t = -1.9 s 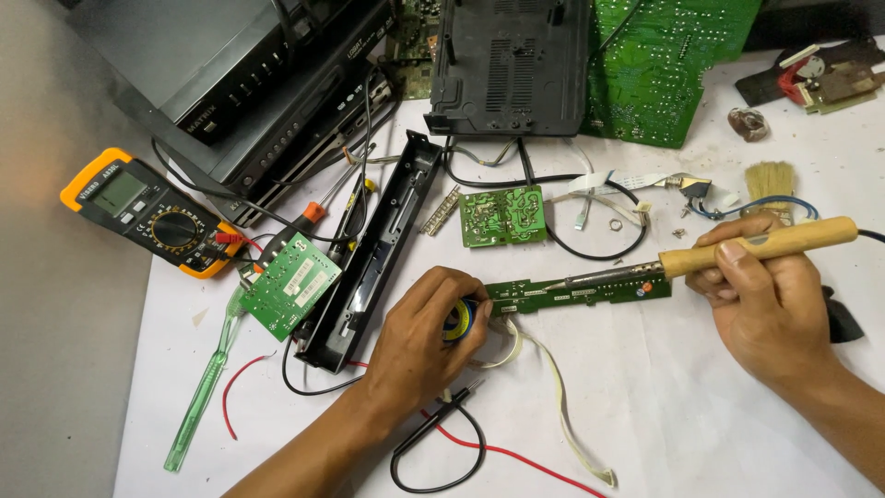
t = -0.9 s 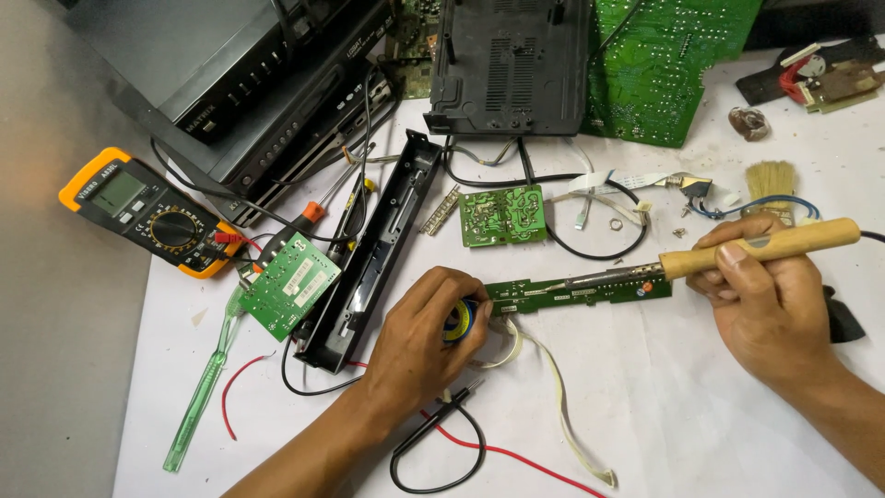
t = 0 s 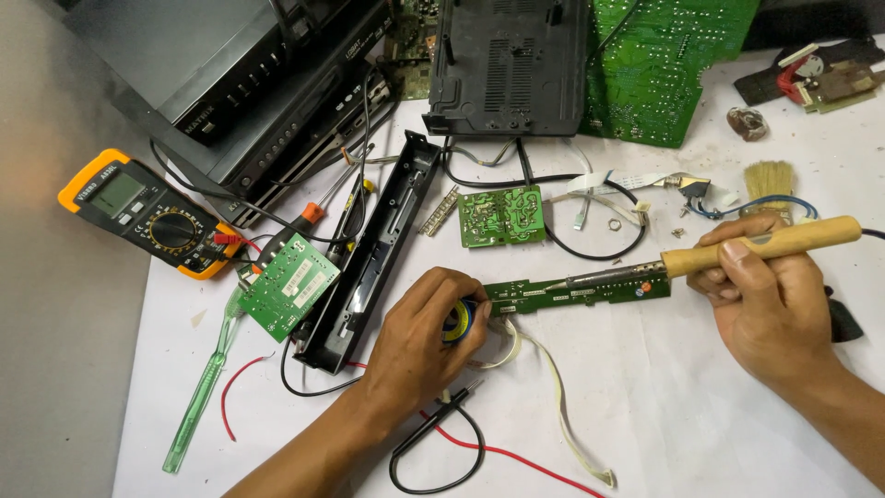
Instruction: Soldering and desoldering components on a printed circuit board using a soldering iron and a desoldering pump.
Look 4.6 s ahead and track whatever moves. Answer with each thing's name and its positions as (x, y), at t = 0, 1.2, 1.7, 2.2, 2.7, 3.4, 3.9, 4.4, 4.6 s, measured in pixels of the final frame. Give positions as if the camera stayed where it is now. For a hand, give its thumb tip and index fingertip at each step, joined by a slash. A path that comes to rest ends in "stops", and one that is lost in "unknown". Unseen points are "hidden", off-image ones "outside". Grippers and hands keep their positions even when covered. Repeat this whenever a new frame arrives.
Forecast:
soldering iron with wooden handle: (696, 259) (698, 254) (696, 255) (694, 257) (694, 257) (696, 257) (793, 238) (778, 240) (780, 241)
blue and yellow solder spool: (455, 321) (471, 304) stops
left hand: (486, 304)/(480, 300) (502, 290)/(499, 283) (502, 290)/(498, 282) (502, 291)/(498, 284) (502, 291)/(498, 284) (502, 289)/(498, 282) (501, 290)/(497, 282) (510, 296)/(503, 287) (502, 293)/(498, 282)
right hand: (728, 244)/(714, 246) (732, 235)/(720, 245) (731, 239)/(717, 247) (728, 239)/(712, 248) (728, 240)/(710, 248) (733, 240)/(717, 247) (847, 217)/(823, 238) (824, 221)/(809, 232) (826, 226)/(806, 231)

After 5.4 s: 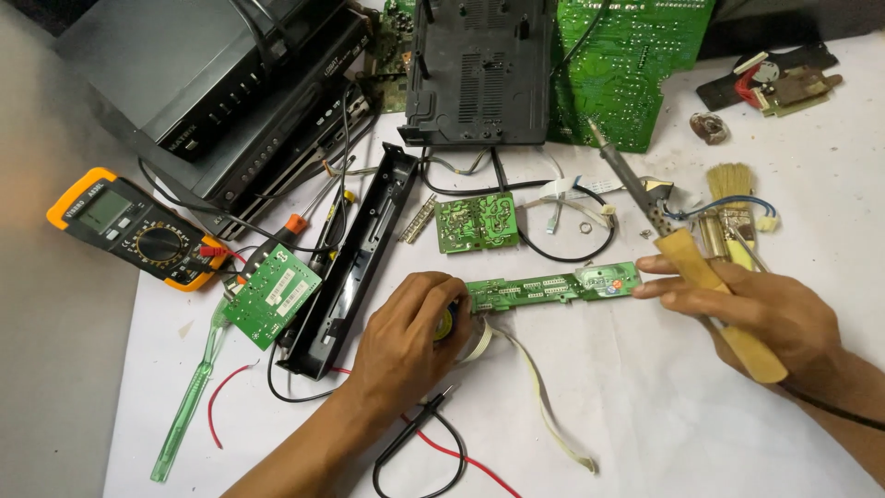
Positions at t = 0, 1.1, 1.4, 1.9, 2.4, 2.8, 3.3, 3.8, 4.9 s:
soldering iron with wooden handle: (690, 260) (595, 273) (617, 268) (678, 282) (713, 256) (692, 274) (682, 276) (679, 277) (674, 278)
blue and yellow solder spool: (442, 324) (435, 318) (446, 326) (449, 325) (444, 307) stops
long narrow green circuit board with ribbon cable: (550, 289) (517, 298) (514, 292) stops
right hand: (682, 310)/(669, 295) (618, 308)/(587, 303) (618, 317)/(598, 294) (721, 321)/(694, 268) (750, 239)/(732, 250) (725, 257)/(725, 271) (712, 257)/(706, 268) (705, 258)/(704, 269) (698, 259)/(697, 268)

